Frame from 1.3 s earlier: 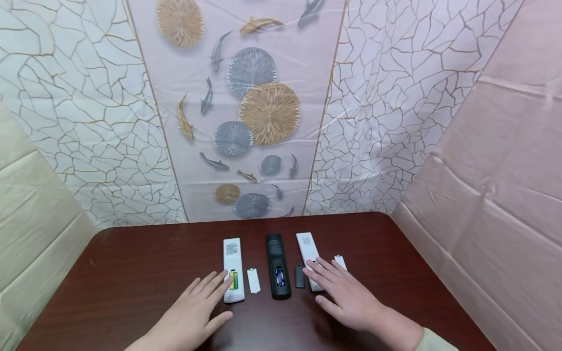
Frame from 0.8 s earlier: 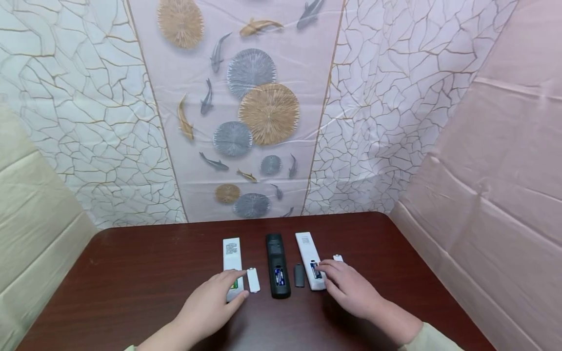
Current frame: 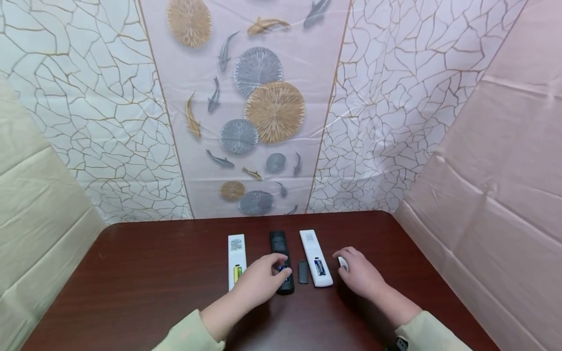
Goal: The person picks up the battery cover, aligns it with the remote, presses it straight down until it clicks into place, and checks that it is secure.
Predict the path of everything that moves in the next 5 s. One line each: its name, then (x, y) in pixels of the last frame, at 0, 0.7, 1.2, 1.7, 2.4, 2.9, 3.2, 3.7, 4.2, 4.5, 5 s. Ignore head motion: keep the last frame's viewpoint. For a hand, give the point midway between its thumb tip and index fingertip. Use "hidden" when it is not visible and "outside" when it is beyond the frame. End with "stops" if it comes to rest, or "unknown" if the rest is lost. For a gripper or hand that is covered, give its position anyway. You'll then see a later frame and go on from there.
white remote with dark blue batteries: (315, 257) (315, 257) (315, 257) (315, 257) (315, 257) (319, 260) (320, 259) (321, 256) (320, 255) (319, 252) (316, 246)
left hand: (296, 263) (319, 249) (322, 247) (323, 246) (322, 243) (319, 238) (318, 236) (321, 245) (320, 242) (321, 237) (312, 229)
right hand: (342, 260) (345, 257) (346, 257) (345, 256) (345, 256) (345, 257) (345, 257) (344, 257) (345, 257) (349, 255) (348, 251)

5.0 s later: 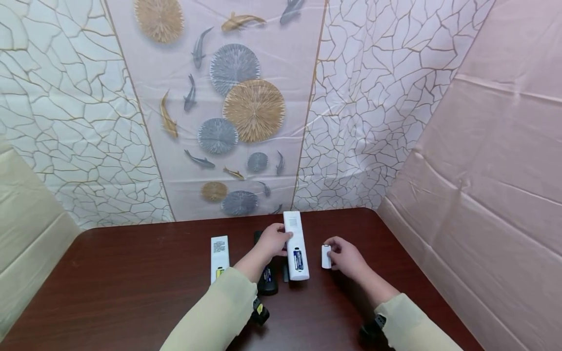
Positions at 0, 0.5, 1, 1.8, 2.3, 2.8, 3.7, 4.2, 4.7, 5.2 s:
white remote with dark blue batteries: (296, 246) (285, 248) (276, 253) stops
white battery cover: (326, 256) (319, 259) (313, 261) (295, 262) (284, 267) (282, 271) stops
left hand: (296, 228) (281, 227) (271, 230) (268, 232) (270, 233) stops
right hand: (332, 249) (325, 250) (318, 251) (300, 251) (290, 255) (287, 258) (287, 261) (288, 260) (288, 254) (289, 250)

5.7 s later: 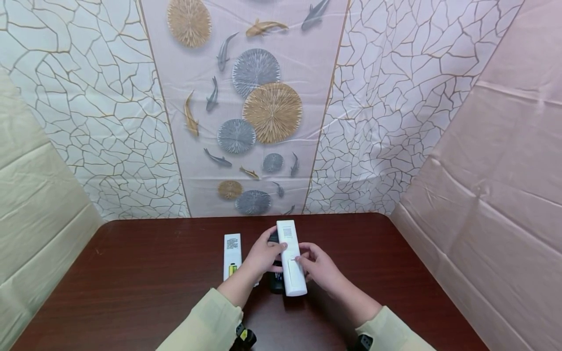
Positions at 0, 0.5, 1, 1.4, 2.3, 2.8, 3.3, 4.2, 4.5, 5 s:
white remote with dark blue batteries: (291, 255) (291, 255) (291, 255) (292, 256) (298, 255) (308, 256) (318, 260) (321, 258) stops
left hand: (287, 232) (287, 232) (288, 233) (288, 233) (294, 233) (303, 234) (315, 237) stops
right hand: (302, 249) (302, 249) (302, 250) (302, 251) (310, 251) (331, 258) (344, 262) (349, 266) stops

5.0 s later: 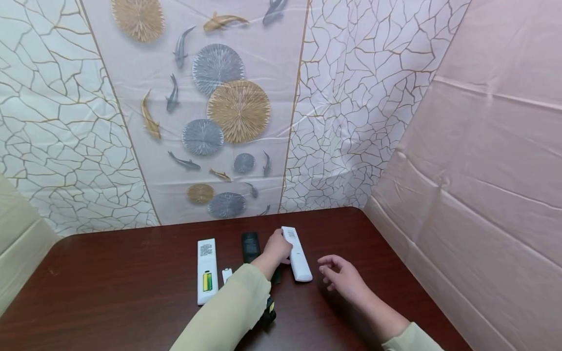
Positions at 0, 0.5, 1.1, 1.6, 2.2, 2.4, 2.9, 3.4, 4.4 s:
white remote with dark blue batteries: (297, 253) (295, 255) (292, 255) (285, 247) stops
black remote control: (251, 249) (251, 249) (251, 249) (251, 249) (251, 249) (251, 249) (251, 249) (239, 267) (236, 269)
left hand: (291, 236) (295, 236) (293, 235) (278, 237) (267, 239) (266, 239) (262, 244) stops
right hand: (324, 263) (321, 263) (313, 261) (292, 260) (283, 260) (281, 261) (275, 264) stops

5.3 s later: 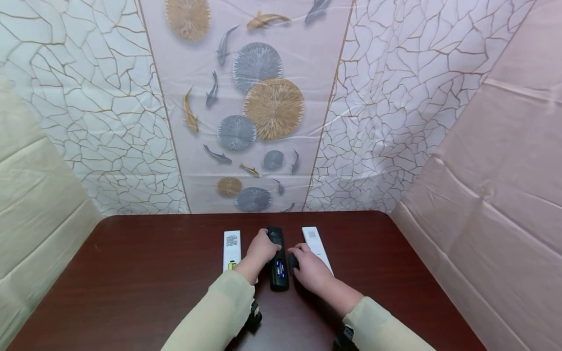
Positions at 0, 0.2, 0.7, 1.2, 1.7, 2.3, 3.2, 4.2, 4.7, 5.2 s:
right hand: (296, 257) (295, 259) (295, 258) (298, 254) (299, 249) (297, 245) (290, 250) (290, 251) (289, 248) (293, 246)

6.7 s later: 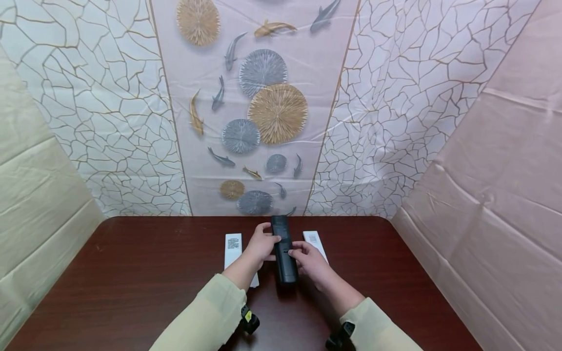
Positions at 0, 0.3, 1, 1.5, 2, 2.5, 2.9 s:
black remote control: (284, 252) (284, 252) (286, 260) (287, 261) (285, 263) stops
left hand: (281, 228) (281, 229) (285, 238) (287, 239) (286, 240) (272, 239) (261, 241)
right hand: (294, 246) (298, 246) (316, 255) (320, 258) (314, 257) (298, 256) (288, 256)

